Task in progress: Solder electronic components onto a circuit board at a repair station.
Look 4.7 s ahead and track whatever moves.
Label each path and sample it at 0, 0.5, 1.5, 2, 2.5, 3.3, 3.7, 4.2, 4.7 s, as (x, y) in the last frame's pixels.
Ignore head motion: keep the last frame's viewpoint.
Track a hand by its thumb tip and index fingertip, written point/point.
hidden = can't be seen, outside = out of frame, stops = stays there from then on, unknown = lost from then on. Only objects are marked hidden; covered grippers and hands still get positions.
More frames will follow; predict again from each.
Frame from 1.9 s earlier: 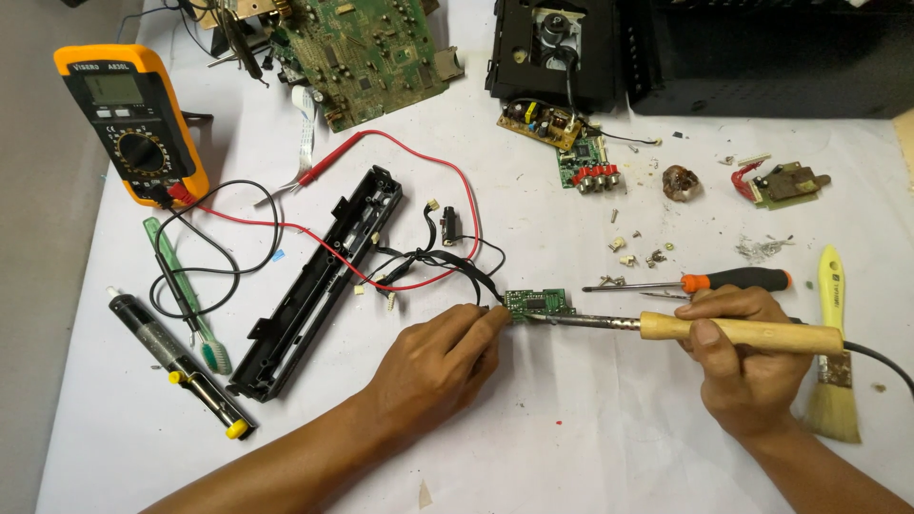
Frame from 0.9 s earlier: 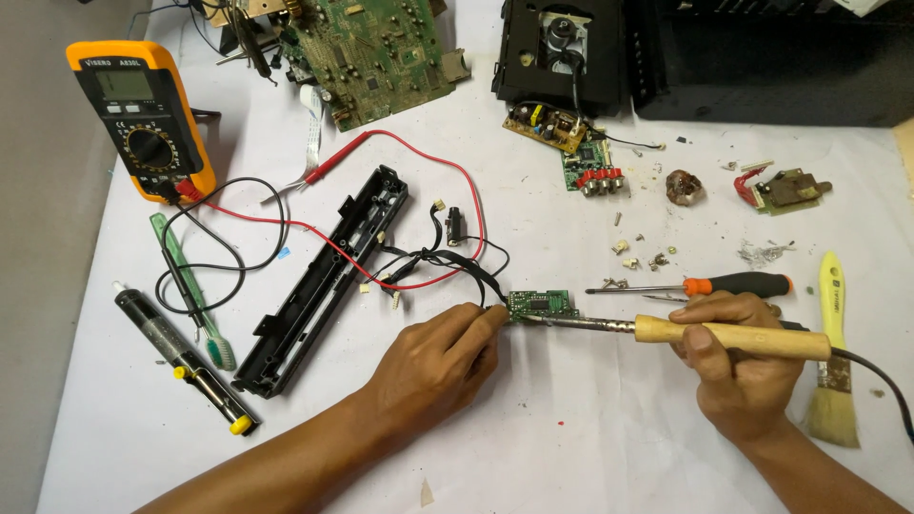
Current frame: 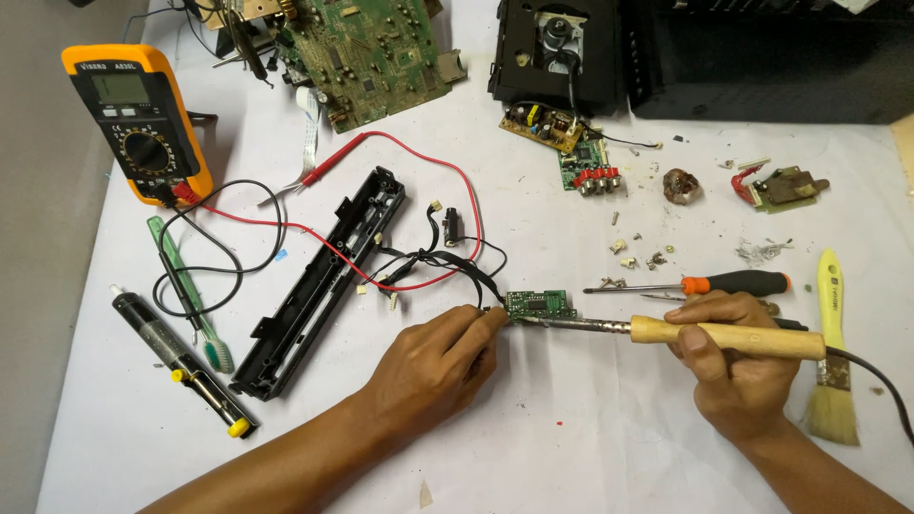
wooden-handled soldering iron: (671, 333) (685, 328) (670, 332) (670, 331) (677, 331) (674, 329) (672, 332) (726, 310) (839, 236)
right hand: (690, 329)/(685, 321) (709, 323)/(697, 316) (689, 328)/(683, 323) (690, 327)/(682, 320) (698, 325)/(685, 318) (697, 325)/(686, 317) (691, 327)/(684, 320) (750, 302)/(736, 305) (864, 227)/(856, 229)

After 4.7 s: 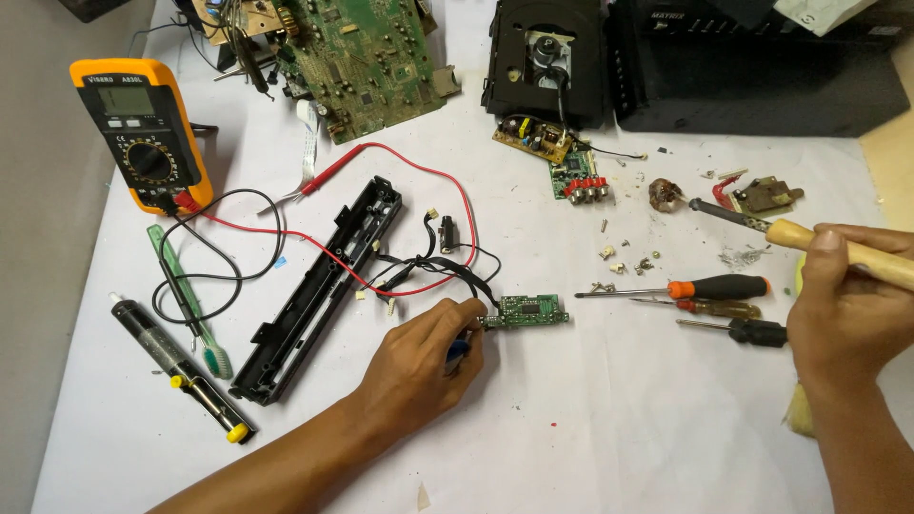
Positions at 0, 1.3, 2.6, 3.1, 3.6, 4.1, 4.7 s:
wooden-handled soldering iron: (814, 241) (679, 319) (657, 326) (657, 326) (663, 325) stops
right hand: (837, 232)/(830, 234) (740, 301)/(739, 311) (678, 315)/(664, 317) (676, 316)/(665, 318) (683, 315)/(671, 314) (695, 308)/(683, 313) (687, 312)/(676, 315)

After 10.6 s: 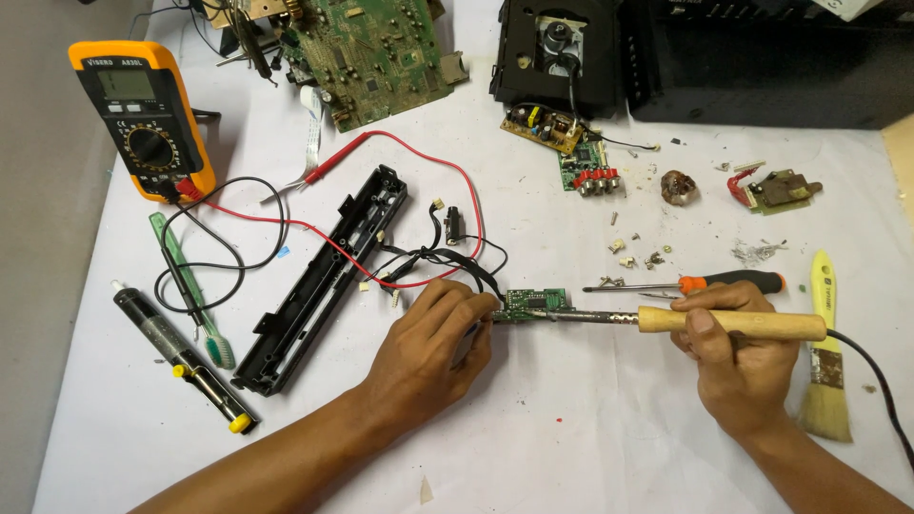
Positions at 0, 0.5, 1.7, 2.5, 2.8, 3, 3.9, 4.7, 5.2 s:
wooden-handled soldering iron: (676, 321) (677, 321) (680, 321) (679, 321) (682, 321) (683, 321) (715, 314) (667, 327) (737, 287)
left hand: (486, 318)/(493, 305) (486, 318)/(494, 305) (485, 322)/(500, 307) (486, 318)/(501, 303) (488, 320)/(500, 303) (488, 317)/(500, 303) (464, 319)/(463, 299) (467, 328)/(455, 284) (477, 343)/(469, 313)
right hand: (698, 311)/(686, 312) (699, 310)/(687, 312) (702, 309)/(689, 312) (702, 311)/(687, 312) (705, 310)/(690, 311) (706, 312)/(693, 312) (747, 307)/(730, 307) (680, 330)/(683, 316) (790, 272)/(750, 284)

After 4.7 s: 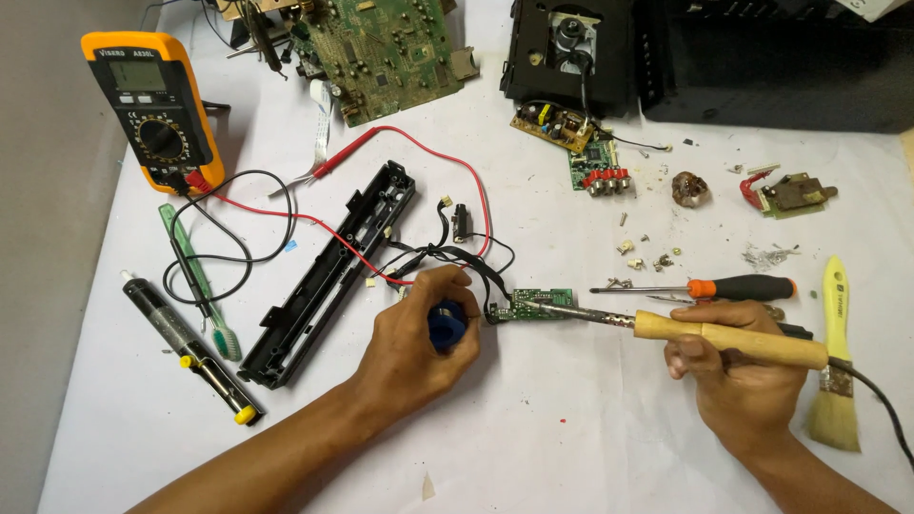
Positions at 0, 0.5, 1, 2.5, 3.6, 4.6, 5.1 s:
wooden-handled soldering iron: (674, 330) (747, 292) (692, 339) (661, 344) stops
left hand: (473, 326)/(462, 282) (482, 341)/(475, 311) (483, 333)/(470, 293) stops
right hand: (687, 333)/(690, 319) (802, 278)/(760, 288) (711, 332)/(708, 328) (671, 347)/(678, 333) (670, 350)/(676, 333) (669, 351)/(677, 335) (677, 348)/(680, 334)

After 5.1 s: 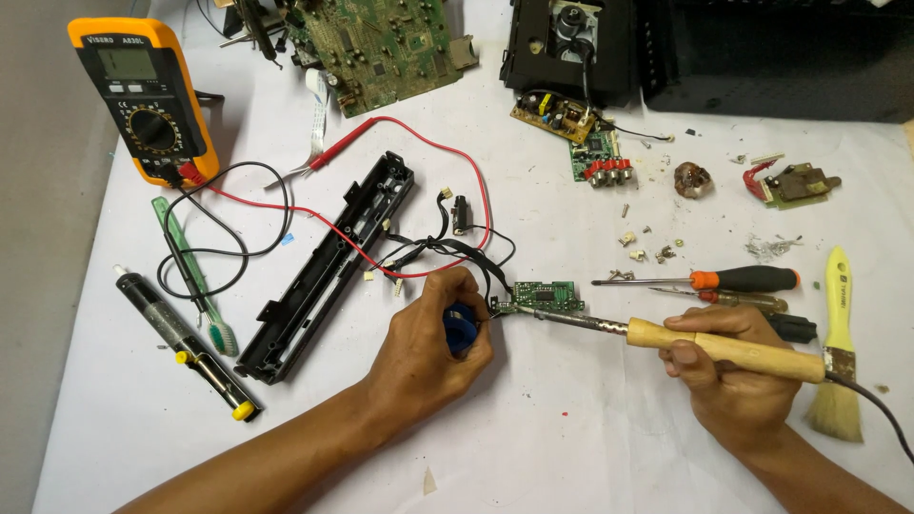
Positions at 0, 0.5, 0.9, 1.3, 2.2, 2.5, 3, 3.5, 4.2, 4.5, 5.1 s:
wooden-handled soldering iron: (667, 338) (664, 340) (663, 340) (675, 334) (757, 289) (768, 284) (762, 284) (756, 284) (761, 283) (761, 281) (797, 297)
blue spool of solder wire: (461, 328) (460, 329) (460, 329) (464, 337) (489, 374) (489, 374) (489, 374) (524, 437) (520, 427) stops
left hand: (479, 331)/(470, 291) (478, 334)/(469, 291) (480, 335)/(472, 295) (486, 343)/(481, 302) (494, 323)/(492, 306) (486, 312)/(495, 281) (481, 333)/(471, 339) (559, 486)/(539, 415) (510, 331)/(502, 284) (501, 318)/(499, 291) (504, 329)/(477, 286)
right hand: (679, 341)/(682, 327) (673, 344)/(681, 327) (672, 342)/(679, 328) (696, 334)/(693, 322) (800, 277)/(772, 284) (814, 267)/(784, 280) (805, 268)/(781, 279) (797, 270)/(774, 280) (805, 265)/(778, 280) (806, 264)/(783, 277) (867, 286)/(827, 291)

